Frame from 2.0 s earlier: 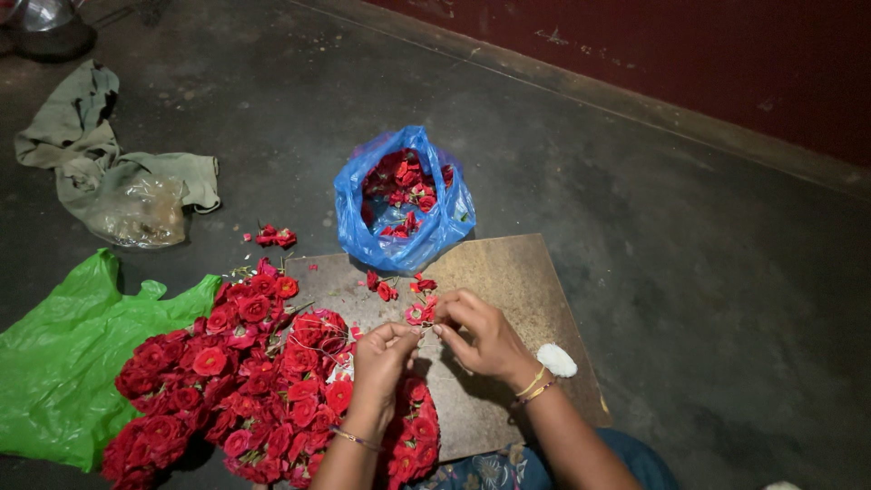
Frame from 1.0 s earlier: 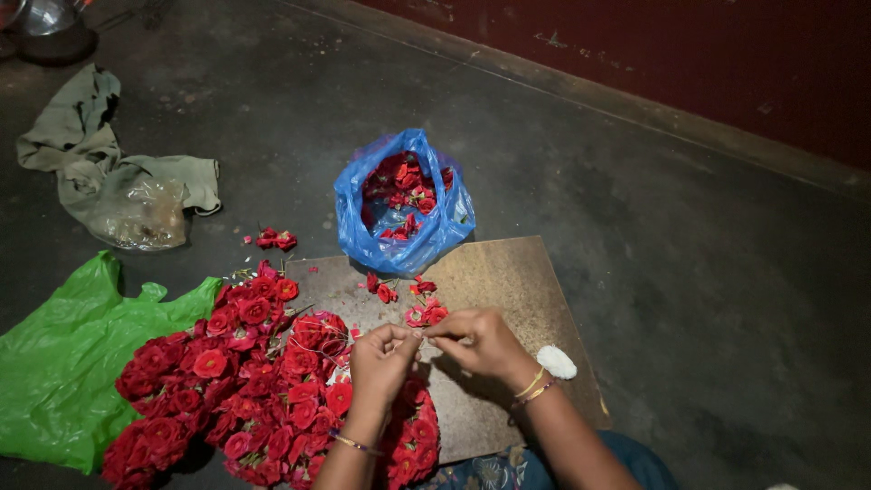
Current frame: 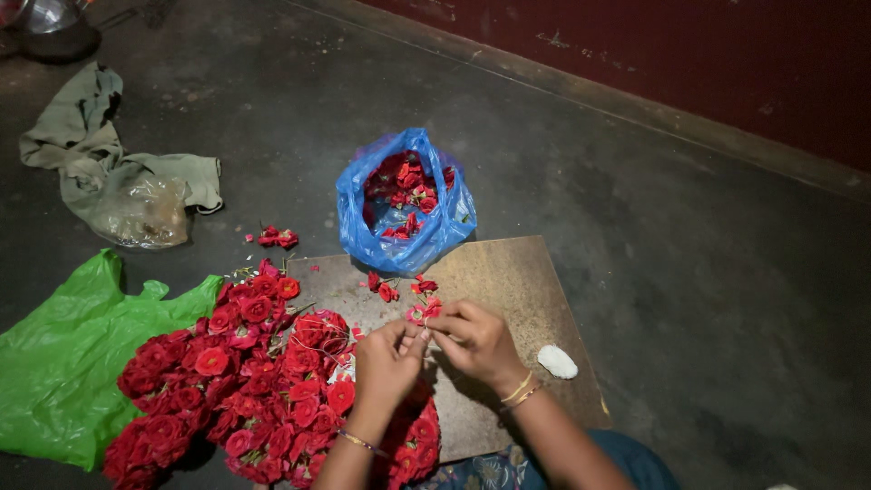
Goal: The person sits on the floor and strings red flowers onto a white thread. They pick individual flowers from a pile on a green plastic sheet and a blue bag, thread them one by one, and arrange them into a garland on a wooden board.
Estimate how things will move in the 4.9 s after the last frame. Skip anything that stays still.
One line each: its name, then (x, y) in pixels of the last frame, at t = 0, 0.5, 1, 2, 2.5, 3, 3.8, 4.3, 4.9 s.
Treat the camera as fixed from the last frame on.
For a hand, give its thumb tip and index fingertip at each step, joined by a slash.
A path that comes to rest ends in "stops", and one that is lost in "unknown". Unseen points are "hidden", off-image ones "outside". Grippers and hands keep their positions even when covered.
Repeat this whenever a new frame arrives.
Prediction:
white thread: (426, 328) (431, 331) (427, 334) (432, 333) (430, 318) (412, 338) (449, 304) (453, 303) (484, 294)
left hand: (424, 334)/(422, 339) (425, 334)/(420, 336) (420, 335)/(421, 337) (419, 338)/(414, 339) (417, 333)/(418, 333) (405, 321)/(409, 322) (386, 326)/(387, 326) (386, 331)/(385, 333) (367, 350)/(369, 352)
right hand: (436, 332)/(435, 323) (438, 333)/(446, 331) (430, 344)/(452, 348) (446, 335)/(450, 332) (447, 321)/(439, 307) (419, 352)/(410, 336) (494, 291)/(490, 290) (505, 285)/(502, 286) (589, 250)/(590, 254)

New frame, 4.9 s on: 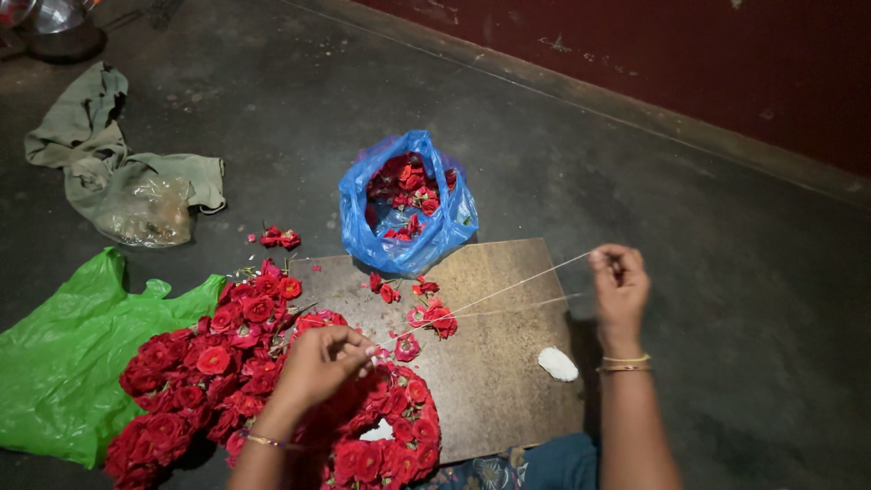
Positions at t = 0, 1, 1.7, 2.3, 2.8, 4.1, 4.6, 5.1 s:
white thread: (487, 297) (546, 304) (524, 310) (529, 329) (526, 329) (472, 307) (488, 340) (525, 331)
left hand: (369, 351)/(371, 353) (367, 346)/(369, 353) (343, 323)/(347, 330) (398, 334)/(403, 344) (405, 340)/(403, 357) (396, 356)/(400, 362) (396, 356)/(401, 360) (403, 350)/(409, 352)
right hand: (593, 254)/(594, 257) (713, 270)/(716, 275) (666, 293)/(673, 292) (434, 339)/(417, 321) (438, 333)/(434, 341) (516, 276)/(509, 282) (505, 295)/(502, 281) (415, 360)/(418, 343)

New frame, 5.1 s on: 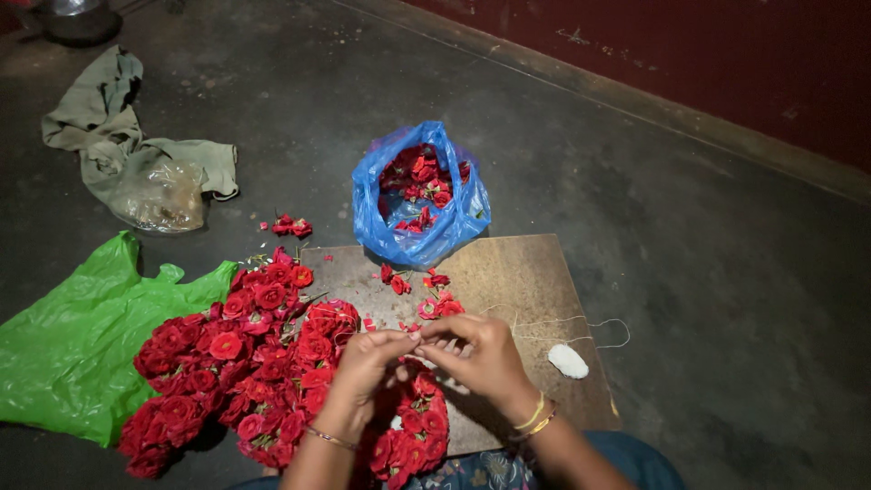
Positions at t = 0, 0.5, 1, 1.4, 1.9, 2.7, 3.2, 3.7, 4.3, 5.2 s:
white thread: (533, 324) (533, 324) (538, 323) (462, 331) (479, 305) (425, 320) (425, 308) (425, 300) (461, 301) (471, 280)
left hand: (411, 340)/(416, 343) (410, 336)/(421, 341) (400, 339)/(405, 328) (324, 327)/(319, 319) (380, 341)/(378, 338) (398, 319)/(399, 314) (390, 311)/(396, 294) (369, 307)/(365, 290) (371, 311)/(368, 294) (359, 309)/(356, 307)
right hand: (423, 351)/(427, 334) (424, 347)/(427, 333) (450, 317)/(451, 313) (485, 290)/(486, 291) (479, 297)/(482, 296) (439, 335)/(439, 335) (456, 329)/(454, 330) (473, 313)/(468, 315) (518, 294)/(513, 295) (547, 268)/(540, 267)

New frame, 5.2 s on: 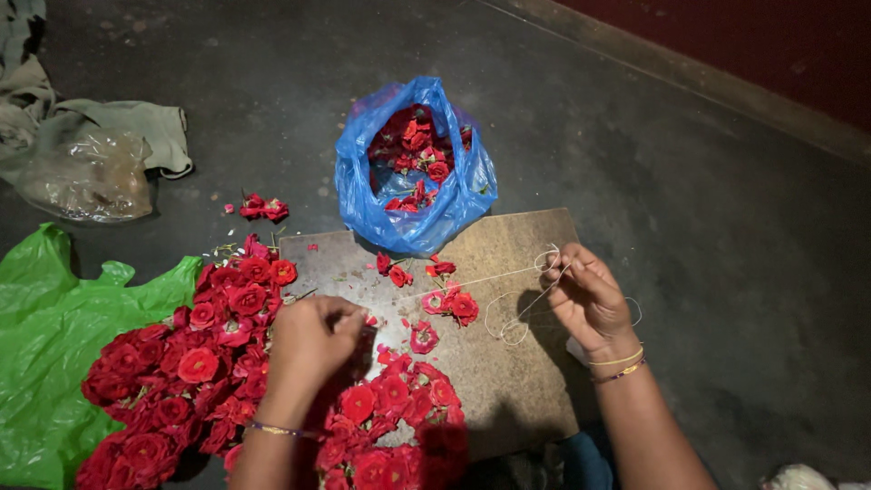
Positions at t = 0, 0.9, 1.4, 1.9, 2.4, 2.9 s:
white thread: (490, 278) (504, 311) (475, 323) (476, 305) (485, 317) (477, 326)
left hand: (360, 314)/(356, 310) (403, 313)/(405, 273) (444, 326)/(442, 320) (433, 319)/(432, 315) (411, 320)/(409, 287) (464, 332)/(458, 315)
right hand: (576, 264)/(567, 263) (526, 285)/(520, 283) (498, 307)/(493, 305) (510, 297)/(503, 297) (508, 295)/(501, 294) (492, 310)/(489, 311)

